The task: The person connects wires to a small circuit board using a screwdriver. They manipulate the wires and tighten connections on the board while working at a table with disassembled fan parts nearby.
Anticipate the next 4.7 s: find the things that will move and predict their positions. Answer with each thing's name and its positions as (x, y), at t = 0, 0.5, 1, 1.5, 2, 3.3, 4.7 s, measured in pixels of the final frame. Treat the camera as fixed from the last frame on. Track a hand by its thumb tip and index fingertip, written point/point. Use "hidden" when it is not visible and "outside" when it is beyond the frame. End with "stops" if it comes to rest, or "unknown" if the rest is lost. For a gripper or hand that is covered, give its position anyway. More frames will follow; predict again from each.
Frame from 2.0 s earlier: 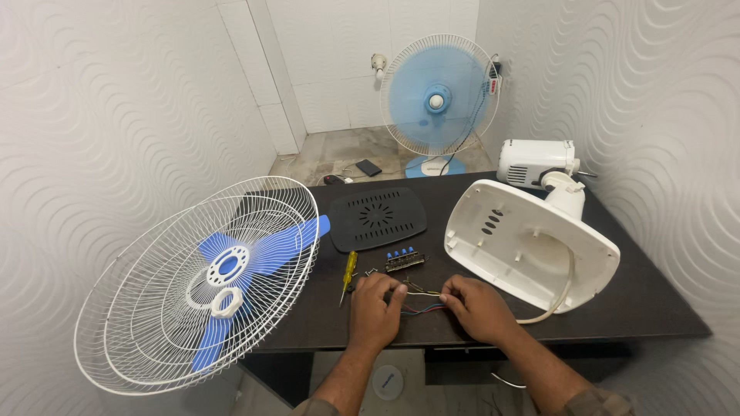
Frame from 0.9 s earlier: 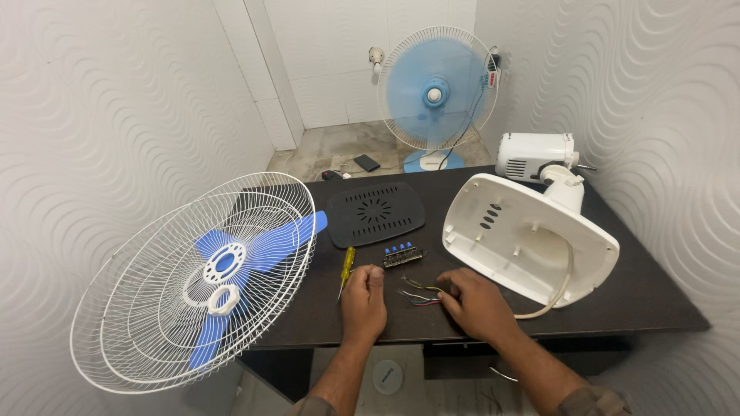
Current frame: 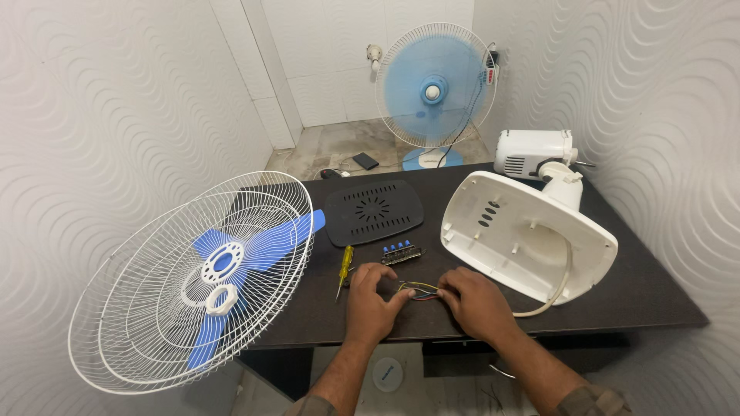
left hand: (413, 293)/(393, 278) (402, 287)/(399, 286) (395, 278)/(392, 282) (390, 276)/(384, 292) (407, 286)/(397, 288) (418, 295)/(405, 269) (404, 282)/(398, 282)

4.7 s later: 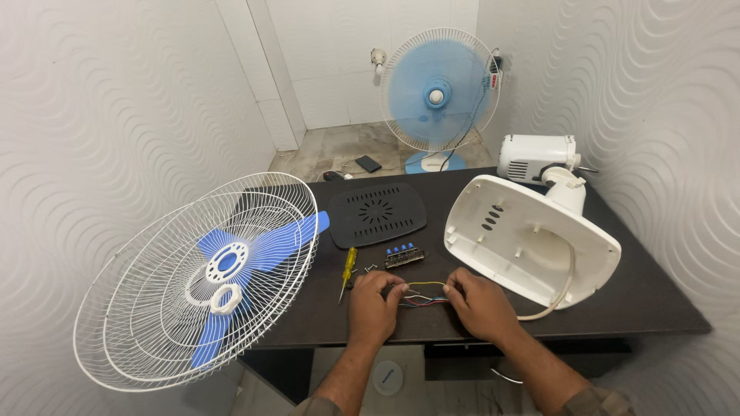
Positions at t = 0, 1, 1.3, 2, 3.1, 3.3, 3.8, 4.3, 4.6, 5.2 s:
cream cable with multicolored wires: (428, 294) (429, 296) (445, 300) (451, 298) (433, 285) (427, 285) (420, 289) (428, 287) stops
left hand: (407, 286)/(400, 285) (394, 274)/(393, 281) (393, 275)/(391, 283) (387, 270)/(387, 282) (397, 273)/(393, 282) (399, 275)/(395, 282) (400, 274)/(394, 280) (382, 267)/(381, 275) (403, 279)/(400, 267) (402, 281)/(399, 281)
right hand: (446, 287)/(452, 287) (449, 294)/(454, 294) (497, 248)/(486, 258) (532, 317)/(523, 310) (442, 297)/(442, 274) (440, 286)/(442, 262) (433, 295)/(431, 283) (439, 287)/(443, 284) stops

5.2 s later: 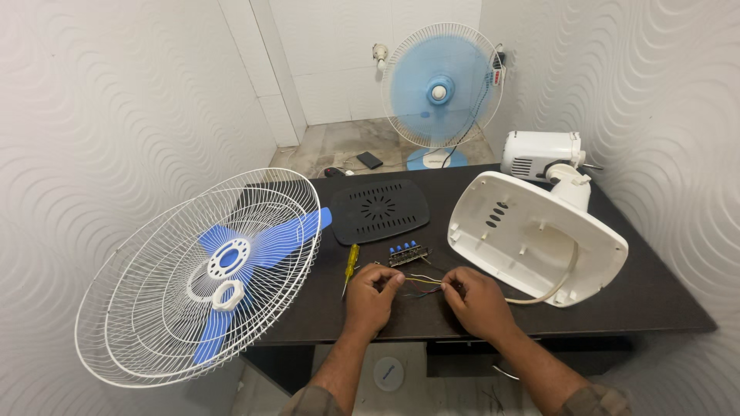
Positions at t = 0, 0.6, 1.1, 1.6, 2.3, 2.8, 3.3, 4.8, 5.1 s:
left hand: (403, 278)/(400, 278) (386, 265)/(385, 270) (420, 288)/(404, 279) (411, 282)/(408, 279) (417, 294)/(400, 257) (408, 288)/(405, 269) (410, 287)/(407, 282) (405, 283)/(403, 276) (406, 286)/(398, 272)
right hand: (444, 286)/(447, 284) (446, 285)/(447, 283) (450, 283)/(453, 270) (448, 278)/(454, 275) (448, 279)/(457, 269) (448, 279)/(453, 270) (443, 284)/(447, 279) (439, 291)/(448, 286) (446, 283)/(458, 281)

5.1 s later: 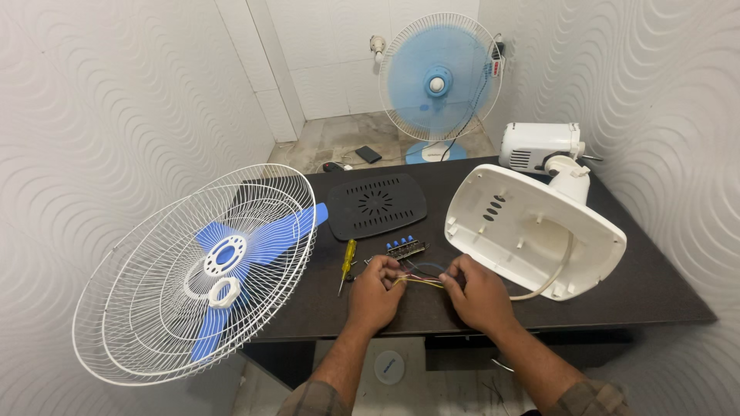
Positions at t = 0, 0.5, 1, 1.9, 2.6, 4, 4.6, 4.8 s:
left hand: (404, 281)/(396, 267) (409, 282)/(409, 277) (411, 284)/(410, 278) (402, 274)/(407, 268) (399, 281)/(395, 273) (396, 274)/(394, 261) (398, 269)/(393, 253) (402, 279)/(396, 252)
right hand: (444, 278)/(456, 275) (434, 281)/(442, 281) (447, 280)/(451, 280) (440, 302)/(431, 284) (442, 281)/(441, 269) (445, 292)/(435, 278) (439, 289)/(434, 280) (439, 290)/(432, 282)

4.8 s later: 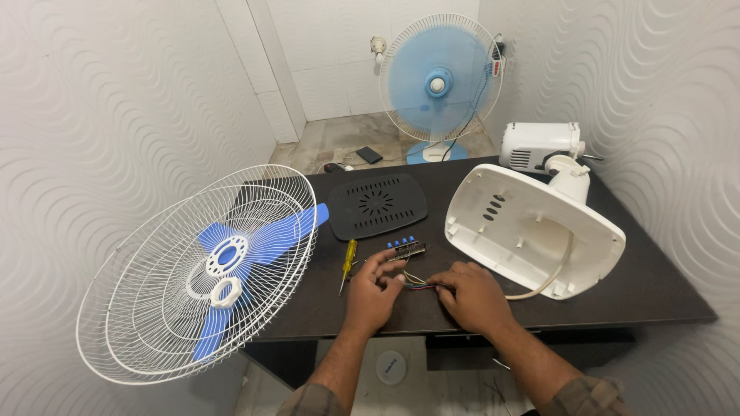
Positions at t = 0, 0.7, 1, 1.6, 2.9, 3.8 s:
left hand: (402, 279)/(395, 252) (400, 285)/(398, 251) (403, 286)/(401, 256) (407, 289)/(405, 273) (409, 284)/(403, 280) (408, 285)/(402, 259)
right hand: (439, 290)/(431, 282) (439, 290)/(436, 284) (437, 291)/(431, 281) (436, 291)/(429, 282) (449, 277)/(452, 266) (443, 284)/(441, 279)

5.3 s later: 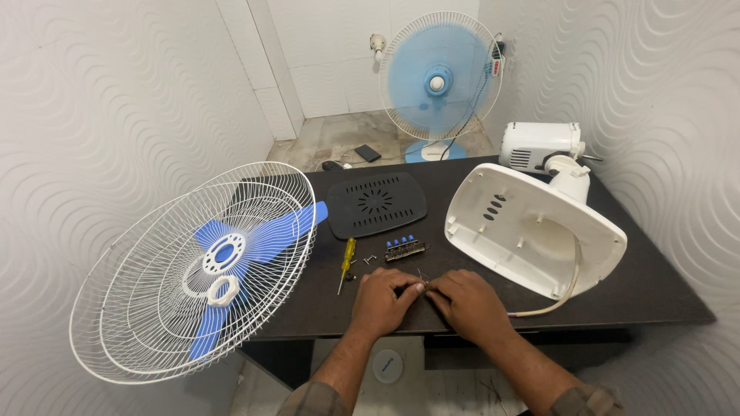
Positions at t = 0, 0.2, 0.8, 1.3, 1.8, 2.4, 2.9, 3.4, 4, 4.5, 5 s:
cream cable with multicolored wires: (424, 285) (425, 286) (426, 289) (423, 295) (439, 268) (430, 274) (428, 277) stops
switch board with blue buttons: (405, 247) (405, 247) (405, 247) (409, 253) (410, 262) (410, 264) (418, 264) stops
left hand: (421, 287)/(421, 285) (419, 288)/(415, 286) (401, 271)/(380, 238) (408, 280)/(397, 244) (420, 287)/(404, 264) (410, 278)/(400, 264) (414, 283)/(405, 267) (419, 287)/(408, 273) (420, 288)/(408, 273) (423, 296)/(409, 272) (420, 290)/(410, 276)
right hand: (430, 297)/(433, 289) (432, 295)/(436, 290) (432, 294)/(436, 289) (431, 312)/(435, 302) (440, 280)/(440, 273) (434, 267)/(435, 266) (428, 277)/(430, 271) stops

